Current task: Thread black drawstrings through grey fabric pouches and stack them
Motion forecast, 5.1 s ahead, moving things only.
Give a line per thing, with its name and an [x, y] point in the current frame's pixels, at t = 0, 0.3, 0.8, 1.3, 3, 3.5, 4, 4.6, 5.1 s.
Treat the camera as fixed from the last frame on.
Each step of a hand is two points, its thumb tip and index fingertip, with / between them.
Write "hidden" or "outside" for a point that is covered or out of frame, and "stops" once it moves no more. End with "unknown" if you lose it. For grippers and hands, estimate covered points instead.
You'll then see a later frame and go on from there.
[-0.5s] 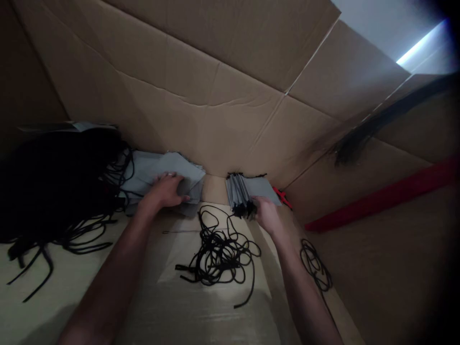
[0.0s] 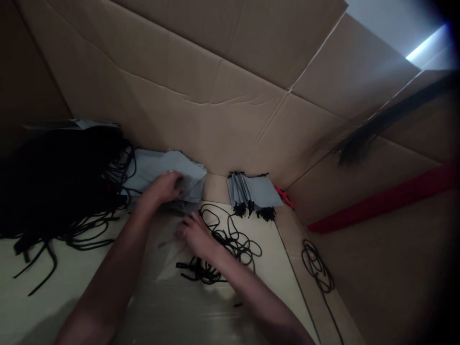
grey INTEX fabric pouch: [175, 174] [173, 174] [171, 177] [190, 192] [114, 248] [165, 259] [196, 264] [198, 261] [200, 260]
black drawstring: [212, 255] [215, 249] [204, 256] [227, 206] [180, 171] [177, 186] [240, 189] [243, 197] [243, 197]
long metal threading needle: [171, 241] [170, 268] [183, 247] [275, 187] [244, 211] [254, 197] [252, 191] stops
left hand: [183, 189]/[184, 179] [182, 196]/[185, 181] [179, 171]/[176, 182] [205, 168]/[206, 183] [114, 116]/[137, 122] [192, 150]/[195, 164] [245, 187]/[245, 193] [250, 192]/[248, 200] [245, 192]/[247, 200]
right hand: [180, 235]/[178, 237] [185, 274]/[181, 268] [195, 244]/[192, 250] [247, 184]/[248, 190] [222, 221]/[225, 222] [252, 193]/[240, 198] [251, 189]/[247, 189] [257, 189]/[260, 190] [250, 192]/[251, 193]

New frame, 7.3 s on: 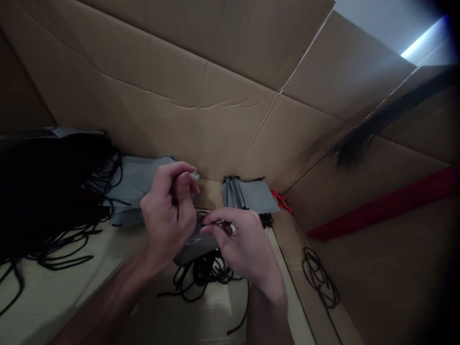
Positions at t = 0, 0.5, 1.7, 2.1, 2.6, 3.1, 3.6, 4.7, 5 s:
grey INTEX fabric pouch: [193, 240] [208, 209] [210, 207] [210, 207] [210, 207] [208, 211] [209, 203] [216, 221] [215, 221]
black drawstring: [210, 259] [217, 248] [218, 245] [218, 246] [217, 246] [216, 247] [216, 247] [231, 241] [231, 241]
long metal threading needle: [221, 223] [234, 203] [232, 203] [231, 203] [232, 203] [227, 209] [221, 212] [230, 205] [228, 205]
left hand: [188, 174]/[196, 173] [205, 188]/[206, 188] [211, 189]/[207, 187] [212, 188]/[207, 186] [211, 188]/[208, 187] [209, 191]/[208, 190] [210, 188]/[211, 191] [223, 198]/[224, 205] [224, 198]/[225, 206]
right hand: [208, 225]/[201, 228] [234, 202]/[228, 204] [235, 203]/[228, 204] [234, 202]/[228, 204] [234, 203]/[228, 204] [229, 206]/[222, 209] [223, 211]/[217, 217] [236, 208]/[232, 210] [235, 209]/[230, 210]

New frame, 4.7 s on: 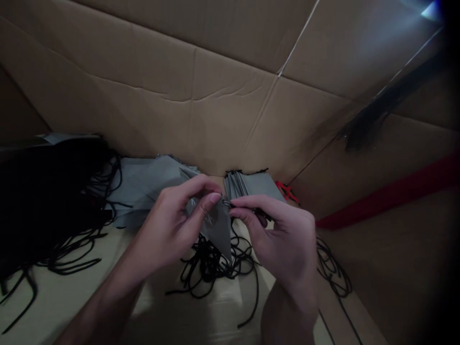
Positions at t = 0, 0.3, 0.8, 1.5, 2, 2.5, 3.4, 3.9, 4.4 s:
grey INTEX fabric pouch: [214, 220] [213, 221] [210, 241] [204, 229] [202, 211] [190, 207] [246, 210] [237, 224] [238, 225]
black drawstring: [232, 240] [231, 240] [227, 234] [219, 233] [217, 229] [215, 257] [223, 270] [215, 261] [215, 261]
long metal threading needle: [229, 202] [227, 202] [220, 204] [217, 201] [227, 199] [237, 192] [256, 178] [235, 196] hidden
left hand: [220, 196]/[222, 203] [221, 195]/[223, 203] [220, 200]/[219, 211] [211, 195]/[217, 204] [208, 191]/[215, 198] [216, 197]/[224, 206] [251, 233]/[233, 238] [228, 209]/[231, 219] [227, 207]/[232, 219]
right hand: [236, 205]/[231, 208] [234, 206]/[229, 207] [228, 209]/[219, 216] [224, 205]/[219, 211] [240, 202]/[236, 213] [240, 202]/[233, 215] [246, 188]/[246, 186] [239, 192]/[234, 196] [237, 200]/[234, 198]

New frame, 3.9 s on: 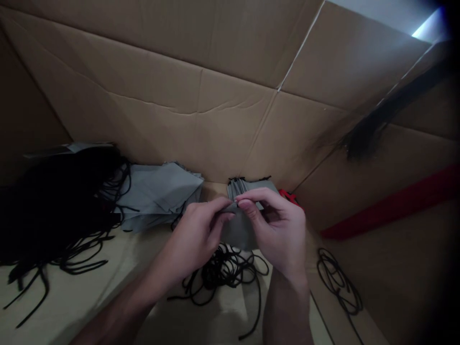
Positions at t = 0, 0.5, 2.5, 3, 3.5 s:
grey INTEX fabric pouch: [237, 228] [238, 230] [181, 161] [177, 211] [170, 289]
black drawstring: [216, 264] [216, 263] [167, 223] [178, 224] [205, 208]
long metal threading needle: [236, 201] hidden [80, 123] [141, 160] [184, 186]
left hand: [229, 214]/[232, 223] [229, 212]/[233, 224] [129, 148]/[140, 163] unknown
right hand: [239, 198]/[235, 201] [237, 205]/[235, 204] [210, 221]/[211, 224] [173, 246]/[178, 238] [209, 195]/[210, 204]

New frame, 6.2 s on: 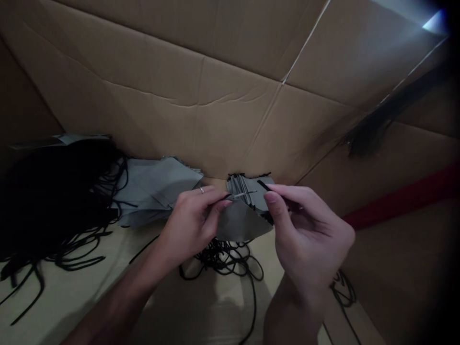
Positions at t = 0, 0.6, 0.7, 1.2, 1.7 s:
grey INTEX fabric pouch: [239, 220] [240, 265] [242, 256] [244, 247] [241, 240]
black drawstring: [267, 190] [254, 202] [257, 197] [249, 200] [244, 191]
long metal threading needle: [243, 195] [239, 204] [233, 198] stops
left hand: [229, 200]/[231, 211] [231, 211]/[228, 227] [228, 204]/[224, 222] [229, 202]/[228, 218] [224, 202]/[233, 209]
right hand: [267, 194]/[266, 191] [254, 201]/[250, 205] [258, 199]/[255, 202] [252, 201]/[250, 209] [248, 196]/[242, 195]

